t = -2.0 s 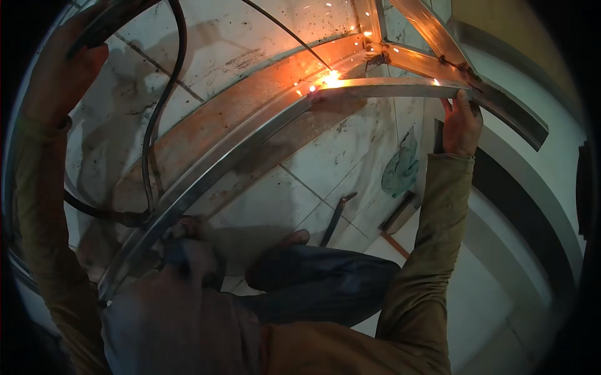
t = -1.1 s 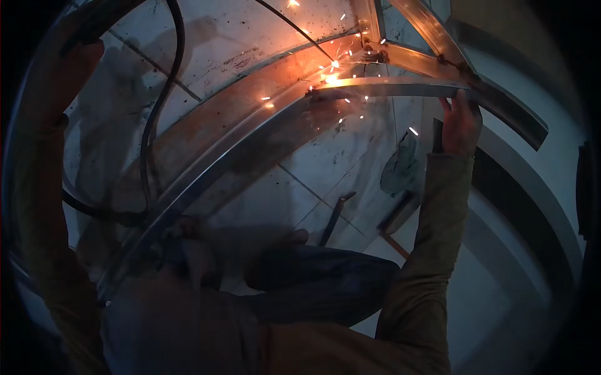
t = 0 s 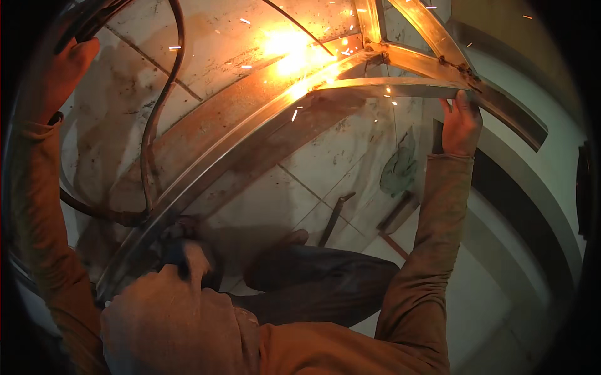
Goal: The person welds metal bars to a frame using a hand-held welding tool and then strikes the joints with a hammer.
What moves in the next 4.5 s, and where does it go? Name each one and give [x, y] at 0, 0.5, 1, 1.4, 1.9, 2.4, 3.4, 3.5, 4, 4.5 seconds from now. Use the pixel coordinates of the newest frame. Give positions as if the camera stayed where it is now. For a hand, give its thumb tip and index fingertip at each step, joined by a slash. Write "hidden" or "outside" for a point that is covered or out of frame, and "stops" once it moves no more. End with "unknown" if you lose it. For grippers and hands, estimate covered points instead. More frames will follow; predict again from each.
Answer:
black welding electrode holder: [96, 15] [114, 19] [123, 15] [99, 20] [111, 18] [115, 17] [113, 16] [107, 17] [114, 14] [120, 12]
left hand: [88, 42]/[94, 12] [104, 47]/[112, 6] [114, 35]/[123, 9] [82, 46]/[91, 13] [94, 47]/[105, 8] [93, 45]/[104, 7] [107, 35]/[110, 4] [101, 37]/[102, 8] [100, 44]/[107, 7] [96, 35]/[112, 2]

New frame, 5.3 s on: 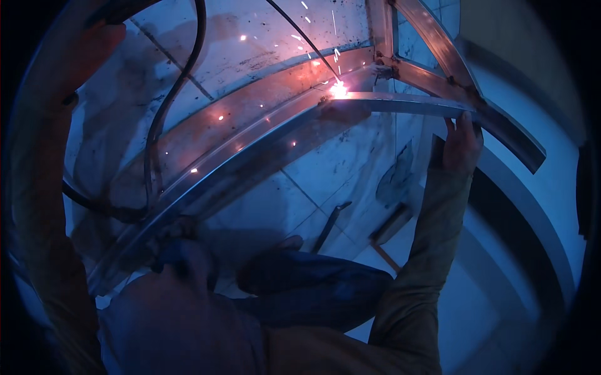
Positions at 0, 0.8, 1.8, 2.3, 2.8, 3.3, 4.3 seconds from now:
black welding electrode holder: [122, 9] [132, 10] hidden [470, 333] [397, 257] [362, 210] [358, 214]
right hand: [468, 113]/[467, 102] [469, 113]/[471, 99] [428, 136]/[426, 127] [445, 368]/[428, 326] [381, 273]/[386, 254] [363, 215]/[357, 206] [360, 220]/[350, 207]

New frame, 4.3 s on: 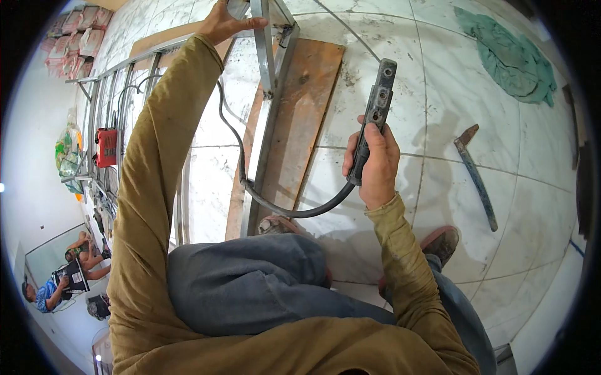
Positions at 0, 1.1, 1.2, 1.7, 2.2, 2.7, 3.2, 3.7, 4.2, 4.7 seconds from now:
black welding electrode holder: [374, 120] [358, 114] [362, 114] [355, 115] [355, 116] [355, 117] [355, 116] [350, 114] [347, 114] [352, 115]
left hand: [260, 25]/outside [248, 28]/outside [259, 25]/outside [254, 25]/outside [258, 24]/outside [254, 22]/outside [250, 22]/outside [254, 23]/outside [243, 16]/outside [252, 23]/outside
right hand: [372, 123]/[359, 122] [355, 119]/[344, 124] [359, 120]/[347, 124] [352, 121]/[338, 120] [350, 122]/[337, 121] [352, 124]/[338, 123] [349, 124]/[339, 128] [347, 120]/[336, 127] [342, 122]/[333, 125] [348, 121]/[337, 125]

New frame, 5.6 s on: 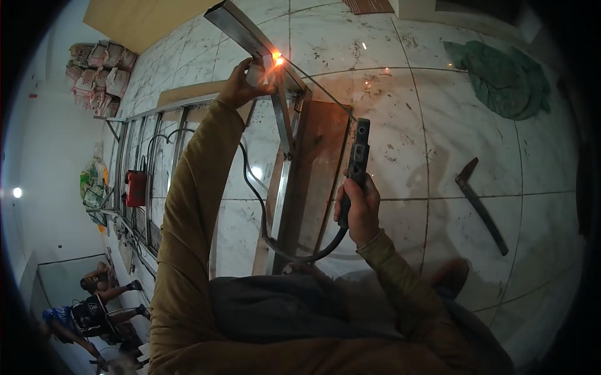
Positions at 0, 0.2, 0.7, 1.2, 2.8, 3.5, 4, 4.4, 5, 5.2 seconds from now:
right hand: [349, 180]/[343, 174] [349, 179]/[345, 182] [347, 178]/[343, 183] [345, 178]/[341, 182] [346, 176]/[341, 178] [345, 176]/[341, 180] [350, 183]/[343, 175] [346, 180]/[342, 182] [341, 184]/[341, 185] [339, 189]/[338, 191]

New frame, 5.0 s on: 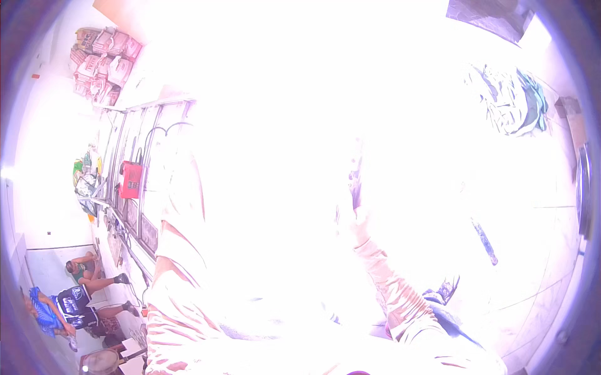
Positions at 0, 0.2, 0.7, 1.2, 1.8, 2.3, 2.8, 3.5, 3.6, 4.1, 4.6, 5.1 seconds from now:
right hand: [342, 187]/[341, 188] [341, 192]/[339, 193] [340, 185]/[338, 190] [343, 186]/[338, 183] [342, 184]/[339, 191] [340, 187]/[337, 180] [349, 183]/[343, 174] [340, 185]/[337, 183] [347, 181]/[341, 174] [344, 183]/[338, 176] [338, 187]/[334, 183] [345, 184]/[340, 180]

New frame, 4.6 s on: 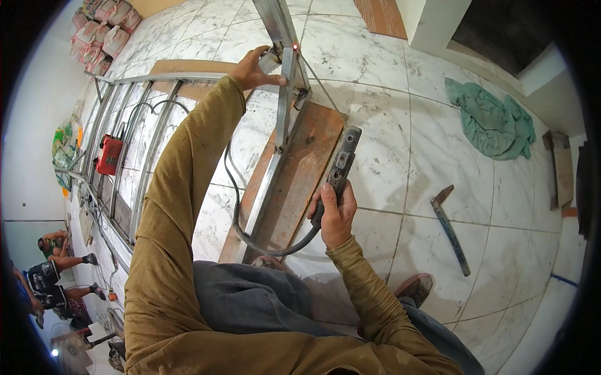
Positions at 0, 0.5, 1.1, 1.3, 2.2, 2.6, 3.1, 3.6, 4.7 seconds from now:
left hand: [283, 83]/[268, 48] [283, 83]/[270, 48] [283, 82]/[271, 50] [292, 82]/[286, 50] [278, 80]/[269, 49] [288, 81]/[286, 56] [284, 82]/[278, 54] [270, 75]/[272, 49] [282, 81]/[276, 53]

